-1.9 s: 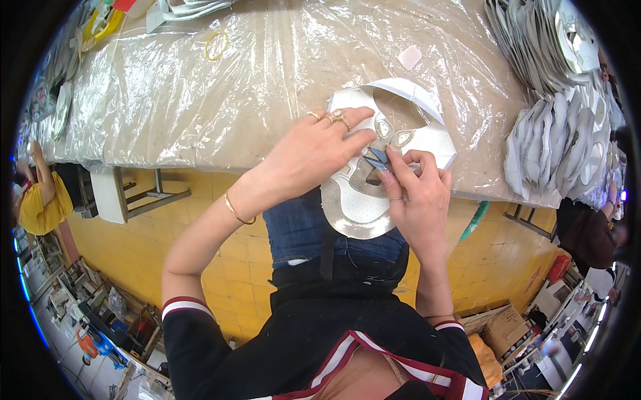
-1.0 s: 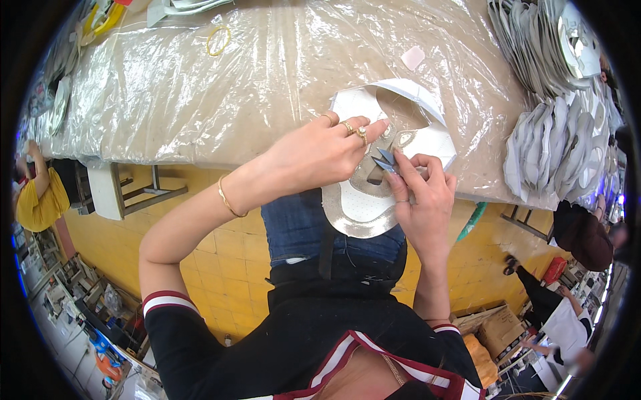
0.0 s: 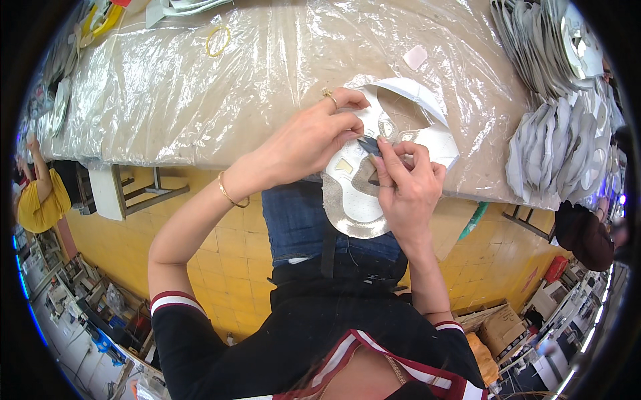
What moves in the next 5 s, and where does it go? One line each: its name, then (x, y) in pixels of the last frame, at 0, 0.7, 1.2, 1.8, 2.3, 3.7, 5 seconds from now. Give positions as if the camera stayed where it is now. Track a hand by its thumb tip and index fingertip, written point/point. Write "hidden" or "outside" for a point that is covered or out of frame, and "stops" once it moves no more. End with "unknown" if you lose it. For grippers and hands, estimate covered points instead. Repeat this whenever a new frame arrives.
white and gold shoe upper: (388, 158) (383, 156) (391, 165) (452, 183) (376, 144) (361, 118) (377, 139)
red-handled thread snips: (379, 151) (390, 140) (423, 186) (427, 182) (432, 178) (452, 214) (403, 184)
left hand: (352, 137)/(353, 133) (333, 113)/(334, 109) (371, 186)/(359, 159) (400, 212)/(400, 187) (355, 175)/(380, 151) (346, 170)/(373, 155) (334, 167)/(380, 173)
right hand: (376, 162)/(380, 142) (387, 154)/(396, 134) (408, 176)/(416, 169) (438, 198)/(420, 188) (409, 184)/(402, 182) (419, 218)/(440, 179) (387, 189)/(404, 166)

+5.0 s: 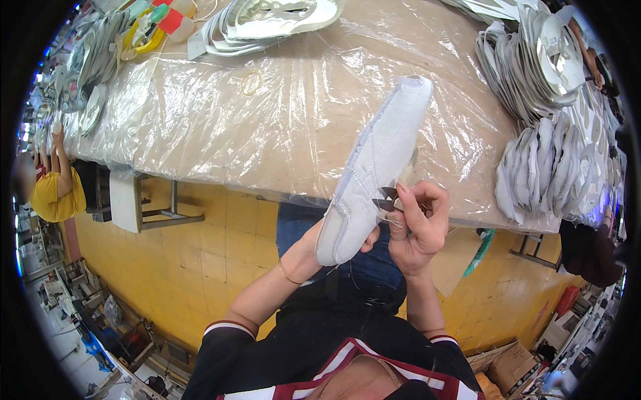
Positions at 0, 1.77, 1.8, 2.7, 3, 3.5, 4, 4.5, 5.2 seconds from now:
white and gold shoe upper: (376, 170) (335, 136) (334, 130) (330, 128) (335, 123) (372, 177) (377, 138) (440, 168) (457, 167)
red-handled thread snips: (395, 202) (383, 231) (373, 227) (357, 220) (415, 200) (462, 185) (508, 194) (495, 184) (506, 191)
left hand: (340, 192)/(379, 199) (330, 169)/(366, 160) (330, 166)/(367, 157) (338, 160)/(374, 153) (341, 163)/(354, 149) (332, 184)/(345, 169) (339, 168)/(353, 159) (441, 172)/(436, 141) (465, 163)/(458, 165)
right hand: (382, 207)/(394, 186) (377, 226)/(396, 204) (367, 231)/(384, 210) (351, 227)/(360, 214) (415, 215)/(419, 178) (442, 183)/(440, 169) (490, 167)/(486, 162) (476, 169)/(465, 163) (487, 177)/(479, 173)

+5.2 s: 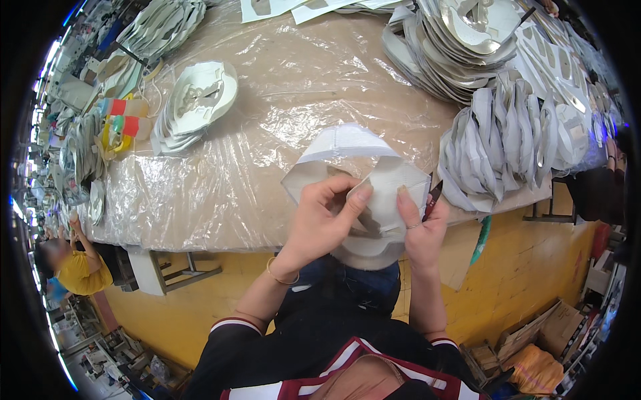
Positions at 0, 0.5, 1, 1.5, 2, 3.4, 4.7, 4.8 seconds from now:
white and gold shoe upper: (366, 195) (331, 215) (315, 244) (315, 255) (312, 250) (334, 223) (346, 213) (345, 215)
red-handled thread snips: (433, 198) (339, 253) (358, 250) (354, 257) (356, 254) (413, 223) (417, 236) (417, 236)
left hand: (369, 190)/(370, 191) (333, 205)/(331, 210) (337, 236)/(313, 250) (342, 246)/(318, 258) (340, 241)/(317, 254) (300, 200)/(298, 183) (310, 211)/(319, 191) (309, 212)/(318, 193)
right hand: (402, 193)/(397, 189) (345, 255)/(345, 240) (353, 261)/(349, 239) (354, 263)/(346, 251) (353, 263)/(350, 245) (387, 226)/(394, 204) (388, 228)/(391, 229) (388, 229)/(391, 230)

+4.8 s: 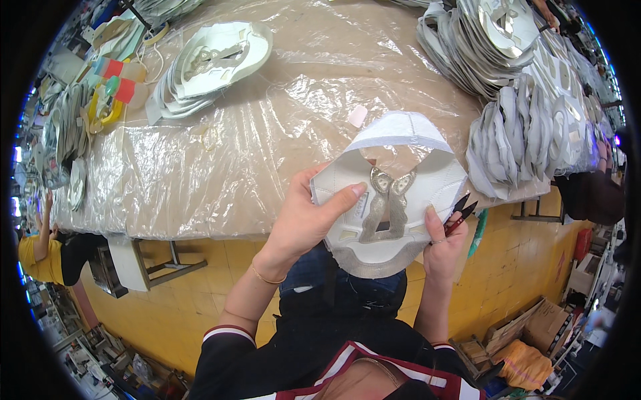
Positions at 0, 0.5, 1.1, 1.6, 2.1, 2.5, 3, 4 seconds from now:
white and gold shoe upper: (389, 194) (547, 160) (567, 171) (556, 134) (585, 182) (537, 132) stops
red-handled thread snips: (458, 216) (584, 231) (600, 190) hidden hidden hidden (565, 160) (558, 165)
left hand: (363, 186)/(367, 166) (310, 181)/(316, 170) (281, 182)/(286, 175) (286, 175)/(290, 167) (259, 172)/(262, 167) (393, 164)/(397, 150) (564, 144)/(550, 126) (558, 138)/(544, 124)
right hand: (430, 209)/(431, 211) (578, 205)/(576, 202) (596, 187)/(595, 178) (563, 111)/(565, 105) (611, 167)/(605, 159) (559, 109)/(556, 101) (563, 150)/(565, 142) (547, 168)/(556, 149)

